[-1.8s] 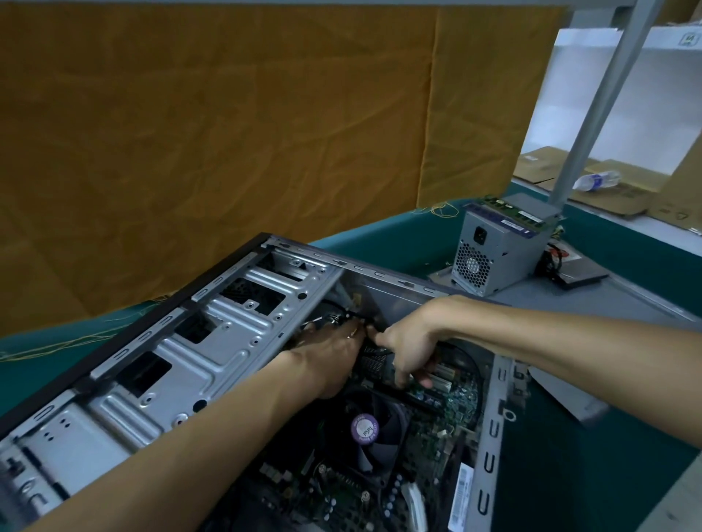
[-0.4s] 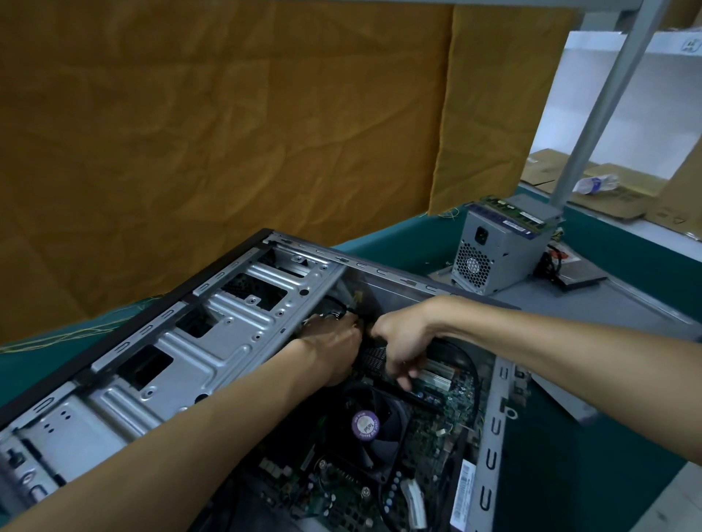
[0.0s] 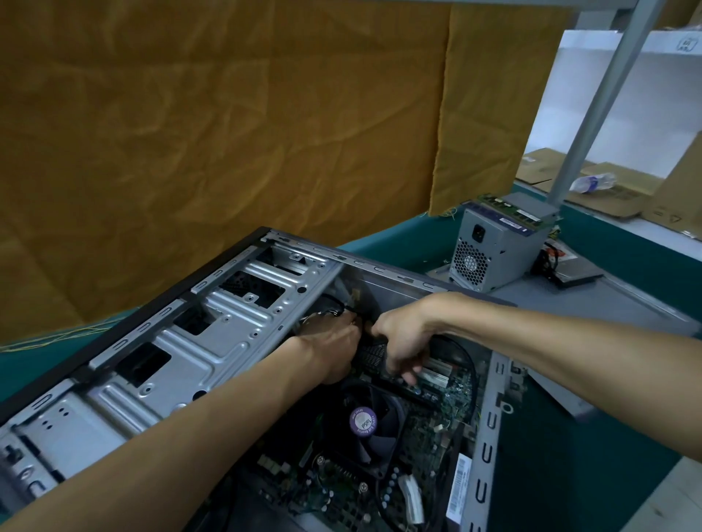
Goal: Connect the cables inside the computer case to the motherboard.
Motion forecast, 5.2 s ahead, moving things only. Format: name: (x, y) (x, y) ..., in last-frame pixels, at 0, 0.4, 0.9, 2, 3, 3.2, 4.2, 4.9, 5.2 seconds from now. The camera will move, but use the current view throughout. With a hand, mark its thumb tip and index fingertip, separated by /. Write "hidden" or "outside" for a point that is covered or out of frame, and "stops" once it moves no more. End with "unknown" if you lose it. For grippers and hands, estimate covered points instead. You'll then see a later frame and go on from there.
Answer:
black cable with orange connector: (456, 346) (456, 346) (456, 346) (456, 346) (438, 370) (440, 375) (354, 285) (341, 258) (326, 239)
black cable with yellow connector: (349, 310) (351, 313) (351, 313) (351, 320) (346, 309) (337, 310) (294, 316) stops
left hand: (347, 356)/(358, 325) (346, 361)/(356, 317) (347, 353)/(359, 322) (342, 357)/(334, 322) (342, 355)/(334, 305) (348, 322)/(357, 329) (270, 289)/(287, 249) (309, 281)/(317, 275) (389, 311)/(382, 314)
right hand: (389, 366)/(375, 331) (380, 365)/(376, 345) (396, 375)/(374, 323) (367, 340)/(386, 336) (395, 321)/(385, 292) (387, 300)/(394, 301) (357, 263)/(364, 233) (341, 248)/(349, 258) (342, 243)/(346, 242)

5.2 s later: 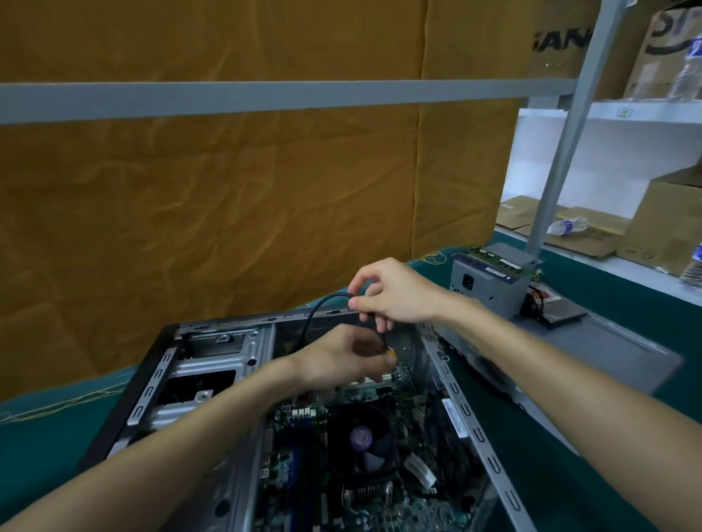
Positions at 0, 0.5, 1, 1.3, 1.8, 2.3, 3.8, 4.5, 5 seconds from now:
black cable with orange connector: (333, 295) (340, 294) (352, 289) (352, 282) (339, 296) (348, 321) (356, 331) stops
left hand: (394, 359)/(388, 362) (389, 344)/(384, 350) (403, 323)/(413, 320) (398, 312)/(406, 312) (389, 345)/(385, 351) (387, 349)/(385, 346) (392, 355)/(383, 353) (379, 383)/(396, 359) (388, 382)/(393, 362)
right hand: (348, 299)/(351, 297) (367, 285)/(366, 289) (399, 288)/(406, 312) (386, 307)/(392, 302) (408, 279)/(402, 285) (395, 291)/(417, 310) (409, 294)/(402, 309) (408, 293)/(413, 316) (406, 293)/(409, 313)

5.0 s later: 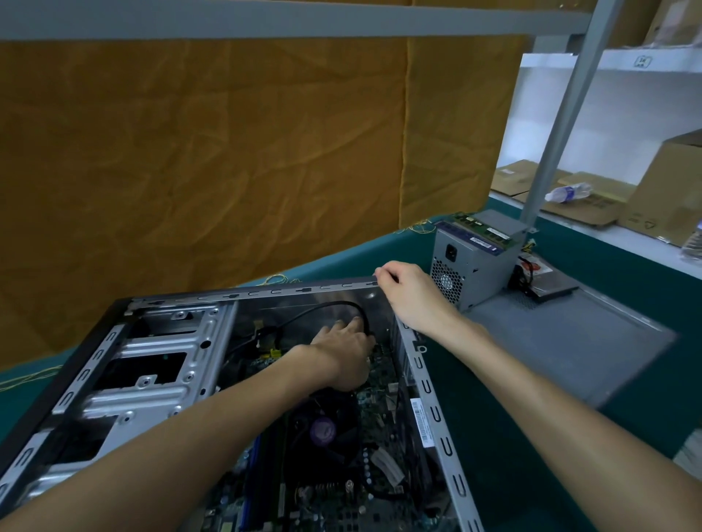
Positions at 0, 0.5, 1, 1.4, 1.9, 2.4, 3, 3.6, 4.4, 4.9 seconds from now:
black cable with orange connector: (327, 304) (344, 300) (344, 300) (341, 296) (338, 301) (337, 303) (336, 302) (333, 304) (328, 303) (327, 301)
left hand: (358, 360)/(367, 338) (304, 331)/(345, 324) (259, 322)/(281, 275) (259, 322)/(281, 275) (258, 319)/(280, 275) (256, 319)/(279, 272) (255, 319)/(277, 278) (257, 315)/(277, 273) (343, 365)/(363, 336) (347, 361)/(370, 339)
right hand: (378, 266)/(381, 288) (375, 268)/(367, 270) (331, 359)/(358, 330) (335, 363)/(367, 332) (340, 375)/(355, 367) (339, 377)/(350, 375) (338, 368)/(361, 346) (345, 374)/(356, 362) (373, 267)/(377, 295) (375, 265)/(384, 295)

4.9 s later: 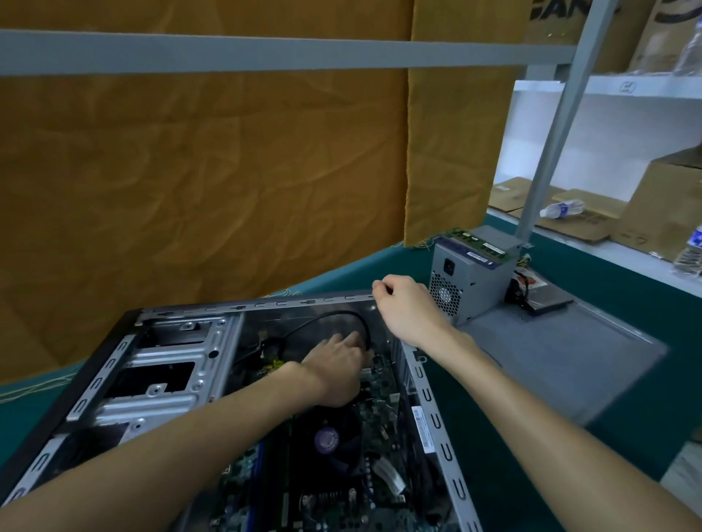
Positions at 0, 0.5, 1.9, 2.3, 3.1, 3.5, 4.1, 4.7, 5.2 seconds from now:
left hand: (349, 372)/(371, 351) (361, 366)/(371, 350) (324, 375)/(348, 384) (337, 339)/(342, 367) (340, 335)/(339, 339) (339, 329)/(330, 358) (281, 329)/(292, 304) (279, 338)/(289, 303) (283, 338)/(290, 303)
right hand: (377, 279)/(385, 307) (377, 279)/(382, 305) (347, 355)/(346, 363) (342, 354)/(340, 361) (341, 350)/(341, 356) (342, 352)/(342, 361) (372, 390)/(380, 378) (380, 400)/(383, 390) (377, 398)/(384, 387)

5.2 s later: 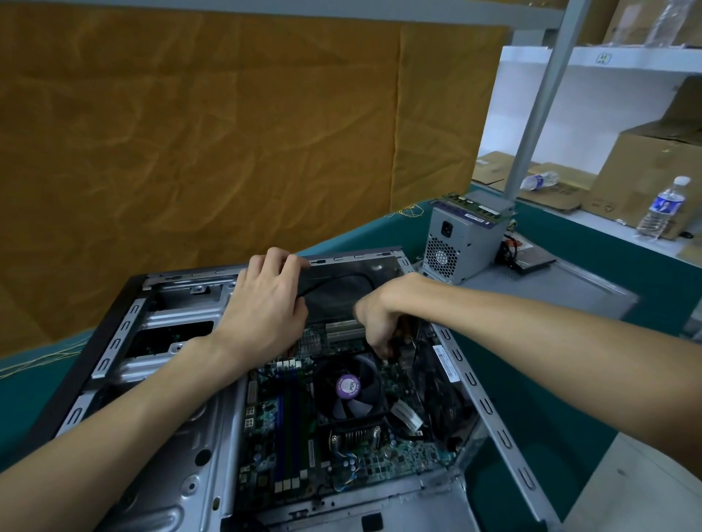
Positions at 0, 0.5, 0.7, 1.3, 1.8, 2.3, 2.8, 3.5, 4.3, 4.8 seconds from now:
fan cable with white connector and label: (407, 415) (407, 415) (406, 415) (408, 415) (407, 416) (408, 416) (407, 416) (408, 417) (407, 416) (415, 429)
left hand: (298, 296)/(302, 263) (299, 297)/(302, 264) (299, 299)/(302, 265) (300, 300)/(302, 267) (300, 298)/(302, 266) (300, 299)/(302, 267) (300, 299)/(302, 267) (301, 302)/(303, 277) (302, 302)/(305, 277) (322, 336)/(318, 337)
right hand: (387, 352)/(393, 342) (382, 355)/(391, 344) (384, 356)/(391, 345) (386, 352)/(394, 344) (388, 354)/(397, 345) (386, 356)/(397, 347) (385, 359)/(396, 351) (387, 360)/(398, 350) (388, 360)/(394, 345) (364, 424)/(340, 315)

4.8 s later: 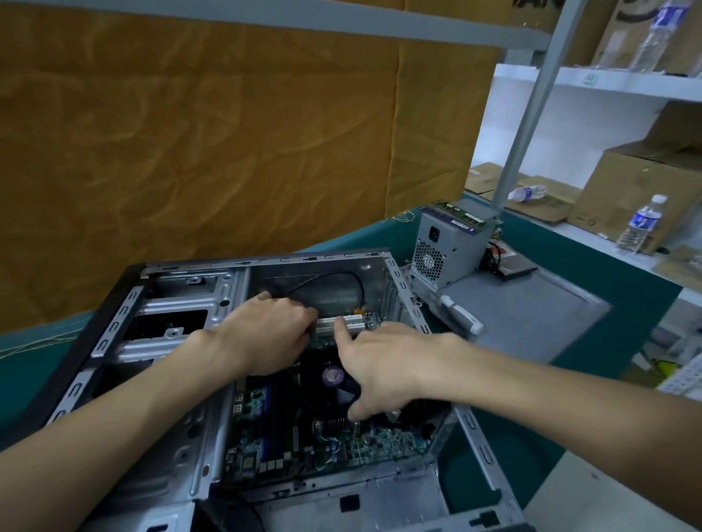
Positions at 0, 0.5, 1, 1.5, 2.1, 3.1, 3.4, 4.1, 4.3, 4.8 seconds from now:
fan cable with white connector and label: (394, 415) (394, 415) (391, 409) (393, 405) (393, 414) (413, 416) (422, 417) (450, 487) (450, 487) hidden
left hand: (310, 328)/(306, 329) (329, 358)/(326, 345) (395, 391)/(363, 396) (389, 428)/(377, 411) (387, 438)/(387, 406) (384, 406)/(377, 405) (390, 404)/(375, 379) (252, 345)/(260, 277) (267, 329)/(310, 281) (315, 297)/(331, 267)
right hand: (346, 410)/(328, 309) (382, 393)/(357, 355) (369, 256)/(375, 228) (371, 276)/(375, 246) (370, 276)/(375, 245) (371, 278)/(375, 248) (372, 276)/(375, 243) (359, 286)/(352, 247) (393, 296)/(404, 266) (434, 302)/(431, 287)

